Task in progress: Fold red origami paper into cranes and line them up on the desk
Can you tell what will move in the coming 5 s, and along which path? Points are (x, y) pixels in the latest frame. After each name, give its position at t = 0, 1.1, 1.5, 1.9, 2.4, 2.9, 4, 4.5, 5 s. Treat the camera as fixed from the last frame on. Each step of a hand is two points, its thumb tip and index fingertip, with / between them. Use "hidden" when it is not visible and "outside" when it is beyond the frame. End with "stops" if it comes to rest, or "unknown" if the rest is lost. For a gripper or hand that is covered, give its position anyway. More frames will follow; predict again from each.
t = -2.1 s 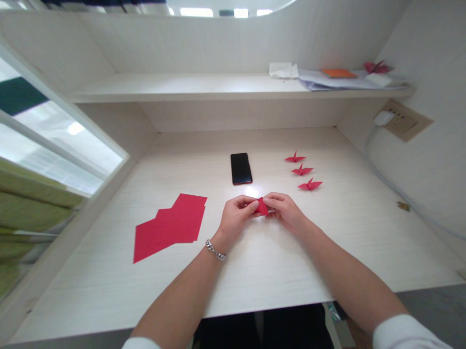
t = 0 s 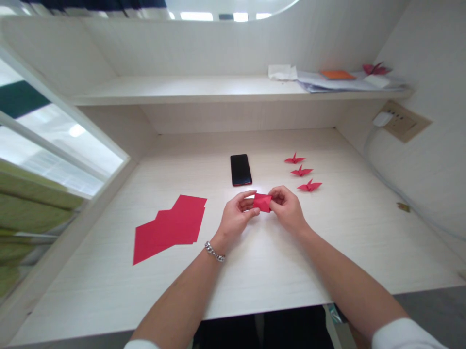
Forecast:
partly folded red origami paper: (262, 203) (263, 202) (262, 202) (263, 202) (262, 200) (265, 206) (254, 209) (252, 205) (255, 210)
left hand: (262, 211)/(257, 192) (262, 209)/(261, 199) (260, 207)/(258, 196) (260, 208)/(260, 198) (257, 204)/(259, 200) (260, 205)/(260, 203) (257, 203)/(256, 200) (259, 204)/(259, 200) (260, 208)/(260, 202)
right hand: (268, 203)/(270, 197) (264, 202)/(261, 204) (266, 196)/(263, 201) (268, 194)/(265, 205) (271, 193)/(266, 195) (264, 207)/(262, 205) (261, 200)/(259, 204) (260, 208)/(259, 203) (261, 211)/(256, 203)

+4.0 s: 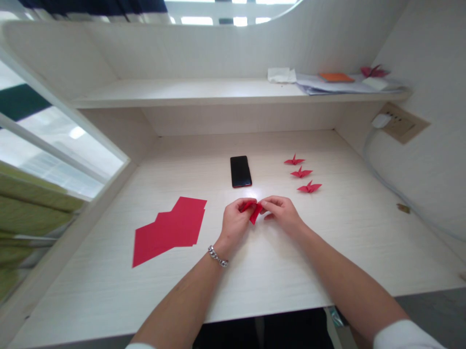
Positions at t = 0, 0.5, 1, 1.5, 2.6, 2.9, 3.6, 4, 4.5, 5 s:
left hand: (257, 205)/(257, 201) (259, 206)/(260, 202) (260, 209)/(261, 203) (259, 208)/(258, 202) (257, 207)/(258, 200) (258, 208)/(260, 202) (258, 208)/(261, 204) (261, 207)/(259, 199) (263, 212)/(261, 202) (259, 212)/(262, 206)
right hand: (261, 202)/(259, 206) (261, 210)/(259, 204) (261, 213)/(256, 205) (262, 206)/(258, 204) (263, 210)/(258, 205) (261, 213)/(258, 204) (261, 208)/(257, 203) stops

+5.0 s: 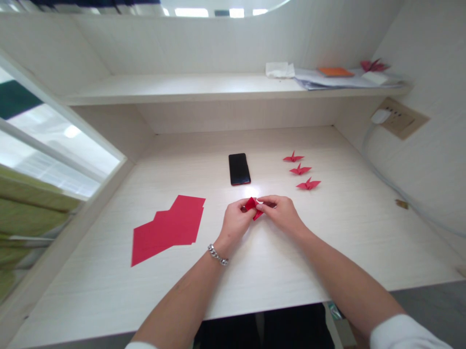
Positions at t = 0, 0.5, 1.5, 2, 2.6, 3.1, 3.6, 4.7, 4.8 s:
left hand: (258, 209)/(261, 204) (259, 212)/(264, 206) (262, 210)/(263, 210) (262, 213)/(264, 212) (262, 215)/(264, 217) (259, 208)/(260, 205) (259, 206)/(259, 197) stops

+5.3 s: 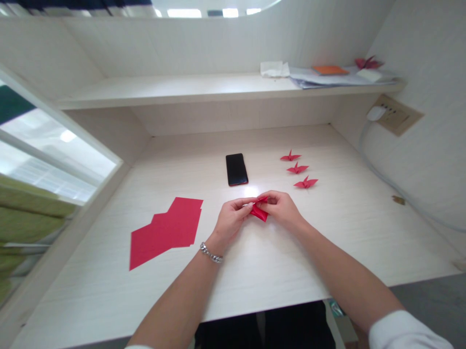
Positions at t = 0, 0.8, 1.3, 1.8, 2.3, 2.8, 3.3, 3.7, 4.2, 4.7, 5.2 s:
left hand: (256, 207)/(257, 199) (256, 204)/(258, 201) (259, 206)/(260, 201) (257, 204)/(258, 199) (257, 203)/(257, 201) (260, 206)/(258, 198) (261, 207)/(257, 198) (262, 210)/(258, 202) (262, 209)/(259, 203) (260, 208)/(258, 205) (262, 209)/(259, 209)

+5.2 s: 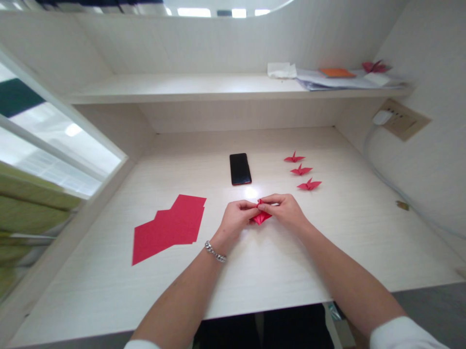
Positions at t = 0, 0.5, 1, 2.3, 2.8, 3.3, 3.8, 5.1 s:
left hand: (265, 209)/(262, 209) (263, 210)/(262, 208) (264, 210)/(263, 209) (262, 218)/(262, 220) (265, 216)/(265, 219) (265, 214)/(264, 216) stops
right hand: (260, 208)/(258, 202) (260, 209)/(258, 203) (260, 209)/(259, 205) (261, 210)/(260, 207) (261, 211)/(261, 212) (262, 211)/(259, 208) stops

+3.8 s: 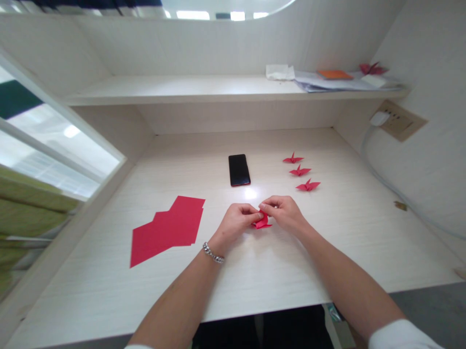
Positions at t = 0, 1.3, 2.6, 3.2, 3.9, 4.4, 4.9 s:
partly folded red origami paper: (262, 220) (261, 217) (258, 209) (259, 209) (257, 205) (258, 204) (263, 213)
left hand: (264, 215)/(263, 219) (262, 213)/(261, 215) (258, 205)/(256, 201) (257, 206)/(258, 201) (264, 211)/(260, 200) (265, 212)/(260, 199) (269, 220)/(263, 206)
right hand: (262, 207)/(260, 211) (262, 202)/(259, 208) (260, 207)/(257, 199) (260, 207)/(261, 201) (260, 204)/(264, 202) (262, 202)/(266, 196) (258, 207)/(259, 203)

